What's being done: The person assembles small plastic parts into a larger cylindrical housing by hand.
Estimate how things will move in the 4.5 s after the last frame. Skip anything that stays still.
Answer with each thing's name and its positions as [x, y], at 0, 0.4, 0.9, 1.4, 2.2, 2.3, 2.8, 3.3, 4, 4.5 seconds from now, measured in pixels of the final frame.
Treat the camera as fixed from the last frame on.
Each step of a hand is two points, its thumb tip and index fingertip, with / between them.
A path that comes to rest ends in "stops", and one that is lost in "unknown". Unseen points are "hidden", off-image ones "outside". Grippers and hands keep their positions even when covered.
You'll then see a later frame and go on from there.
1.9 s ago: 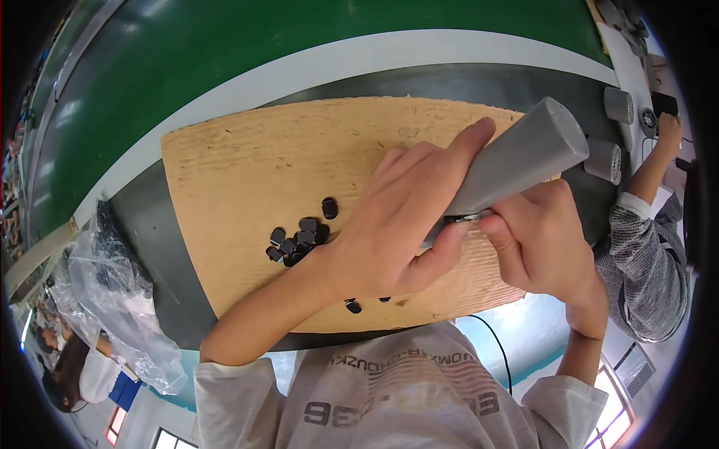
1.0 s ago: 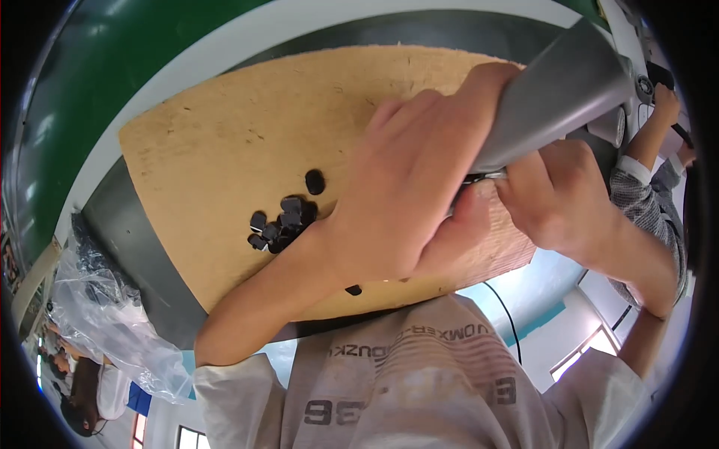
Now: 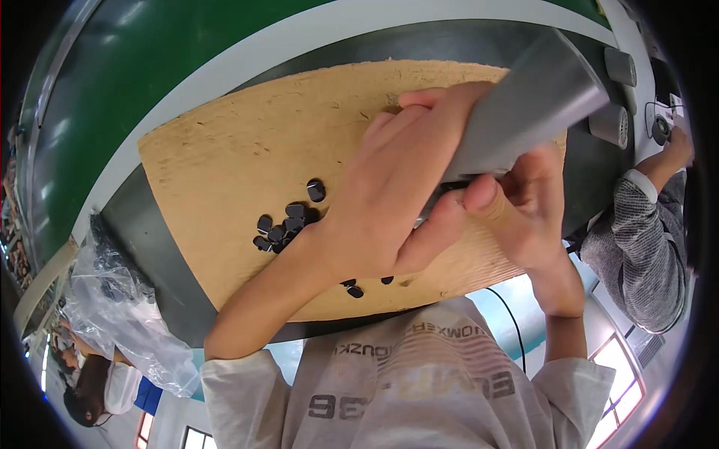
gray handheld fan housing: [494, 135] [487, 147] [498, 150] [518, 175] [532, 202] [540, 186] [441, 123] [435, 118] [436, 119] [431, 115]
small metal hand tool: [512, 183] [518, 199] [483, 192] hidden hidden hidden [563, 187] [486, 133] [493, 150] [484, 125]
small black oval cap: [456, 183] [454, 188] [456, 195] hidden hidden hidden [419, 157] hidden hidden hidden
left hand: [459, 193]/[462, 86] [455, 190]/[459, 87] [459, 199]/[465, 99] [447, 212]/[487, 124] [462, 203]/[504, 135] [473, 214]/[513, 147] [448, 157]/[442, 99] [444, 162]/[438, 93] [433, 153]/[433, 97] [433, 141]/[423, 74]
right hand: [469, 174]/[471, 123] [508, 199]/[509, 184] [464, 207]/[476, 176] [474, 205]/[489, 191] [486, 202]/[494, 183] [483, 211]/[489, 192] [533, 183]/[539, 182] [419, 190]/[420, 70] [428, 192]/[439, 84] [406, 177]/[407, 74]

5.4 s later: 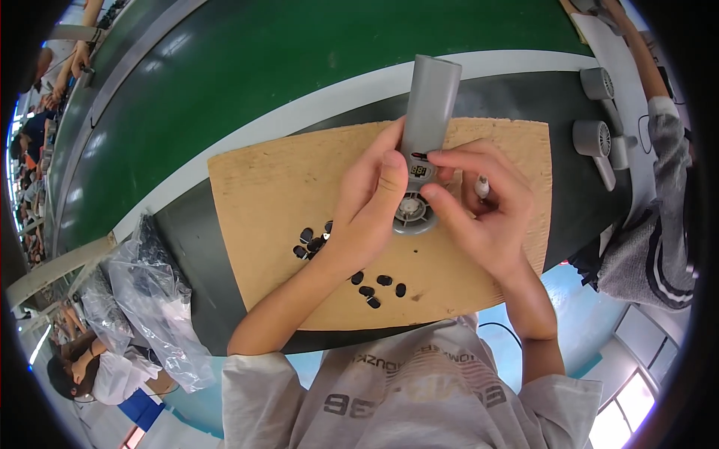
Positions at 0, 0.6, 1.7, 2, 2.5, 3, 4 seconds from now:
gray handheld fan housing: [422, 146] [419, 146] [472, 181] hidden hidden hidden hidden
small metal hand tool: [482, 187] [479, 191] [530, 220] hidden hidden hidden hidden
left hand: [393, 147]/[427, 118] [403, 153]/[415, 114] [475, 174]/[466, 150] unknown
right hand: [427, 194]/[432, 158] [425, 206]/[444, 176] [492, 220]/[498, 205] [544, 348]/[617, 230] unknown

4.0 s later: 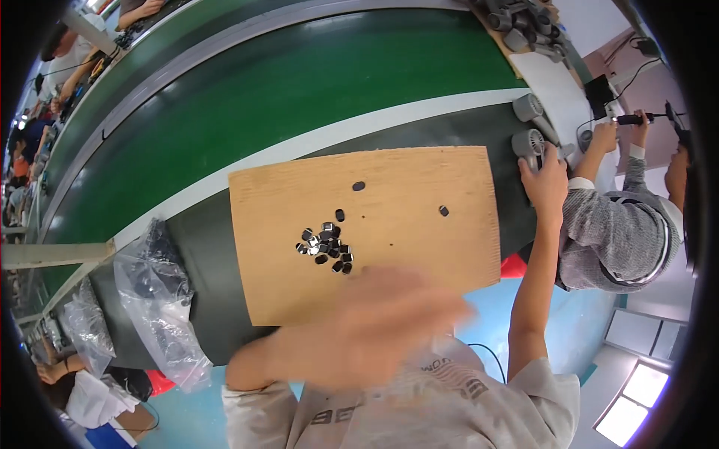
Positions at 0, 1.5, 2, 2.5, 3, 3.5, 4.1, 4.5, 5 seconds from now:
gray handheld fan housing: [532, 148] [342, 132] [388, 148] [397, 147] [400, 146] [401, 148] [406, 145] [405, 148] [418, 152]
small metal hand tool: hidden [414, 191] [453, 155] [466, 151] [449, 168] [450, 166] [453, 158] [447, 165] [429, 172]
small black oval cap: [358, 186] [393, 175] [429, 147] [419, 141] [401, 147] [401, 151] [403, 150] [400, 152] [406, 155]
left hand: [420, 335]/[458, 328] [351, 142]/[356, 129] [400, 162]/[393, 137] [398, 169]/[383, 128] [392, 173]/[389, 130] [393, 174]/[387, 131] [403, 171]/[391, 127] [406, 175]/[391, 131] [414, 182]/[402, 129]
right hand: [528, 155]/[549, 136] [406, 189]/[396, 179] [431, 161]/[422, 151] [425, 161]/[427, 150] [411, 171]/[412, 160] [413, 170]/[418, 162] [416, 172]/[420, 162] [424, 170]/[417, 159] [429, 167]/[431, 170]

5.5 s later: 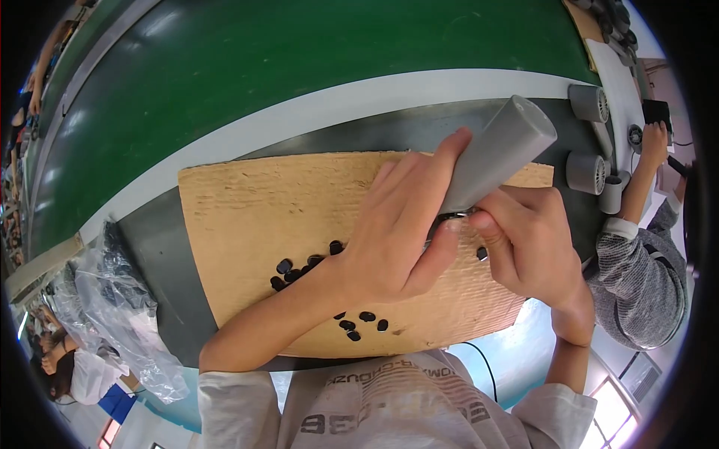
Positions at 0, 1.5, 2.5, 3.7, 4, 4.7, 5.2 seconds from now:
gray handheld fan housing: [477, 174] [493, 194] [497, 182] [434, 160] [291, 105] [197, 25] [197, 25]
gray handheld fan housing: [588, 173] [588, 173] [588, 173] [588, 173] [592, 171] [579, 175] [234, 137]
small metal hand tool: [471, 212] [484, 228] [473, 225] [584, 190] [608, 182] [607, 229] [422, 215]
small black oval cap: [452, 216] [451, 228] hidden [416, 196] hidden hidden hidden
left hand: [445, 225]/[454, 129] [449, 235]/[459, 153] [454, 230]/[467, 148] [417, 191]/[421, 116] [334, 108]/[326, 58] [248, 19]/[287, 12] [244, 121]/[207, 81]
right hand: [471, 217]/[472, 212] [466, 239]/[476, 221] [479, 226]/[486, 216] [562, 191]/[563, 191] [600, 176]/[609, 173] [576, 239]/[593, 169] [378, 224]/[397, 185]

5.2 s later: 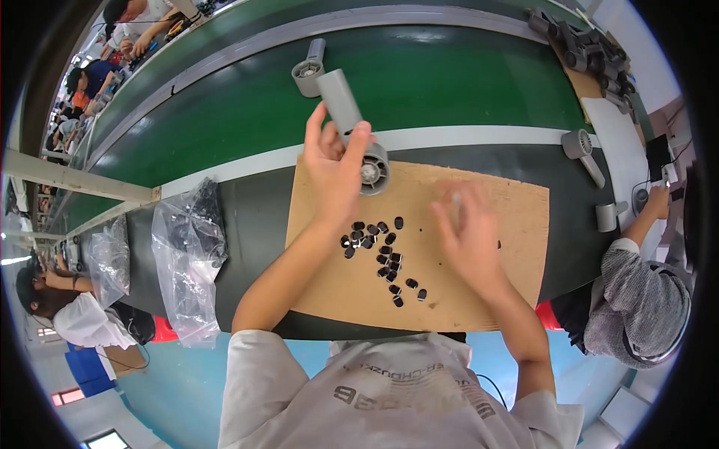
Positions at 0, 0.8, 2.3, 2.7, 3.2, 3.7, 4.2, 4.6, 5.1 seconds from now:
gray handheld fan housing: [355, 137] [340, 150] [431, 156] [438, 154] [443, 161] [446, 160] [456, 164] [466, 170] [465, 170]
small metal hand tool: [456, 207] [396, 202] [468, 183] [474, 178] [458, 192] [451, 195] hidden hidden hidden
small black oval cap: [399, 223] hidden [431, 175] [435, 172] [433, 180] [433, 181] [438, 188] hidden hidden
left hand: [370, 125]/[343, 103] [328, 140]/[317, 116] [421, 176]/[411, 130] [435, 178]/[425, 125] [436, 194]/[430, 132] [439, 197]/[435, 133] [443, 201]/[446, 141] [449, 215]/[462, 154] [441, 205]/[453, 150]
right hand: [428, 211]/[442, 186] [386, 210]/[380, 196] [442, 185]/[443, 174] [448, 184]/[451, 174] [463, 184]/[470, 197] [451, 192]/[465, 203] [457, 203]/[458, 197] [461, 202]/[452, 207] [442, 196]/[441, 200]

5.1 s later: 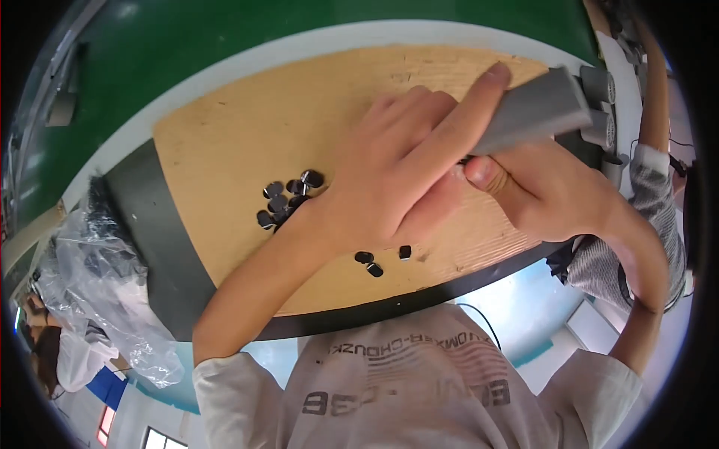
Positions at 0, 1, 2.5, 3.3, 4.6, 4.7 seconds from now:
gray handheld fan housing: [511, 123] [522, 129] [514, 127] [488, 122] [390, 32] outside
left hand: [448, 166]/[487, 77] [451, 166]/[492, 75] [467, 171]/[518, 50] [491, 164]/[486, 103] [407, 18]/[401, 7] outside
right hand: [463, 165]/[447, 156] [469, 174]/[468, 166] [457, 167]/[484, 140] [474, 174]/[482, 164] [626, 143]/[627, 144] [609, 126]/[623, 125]

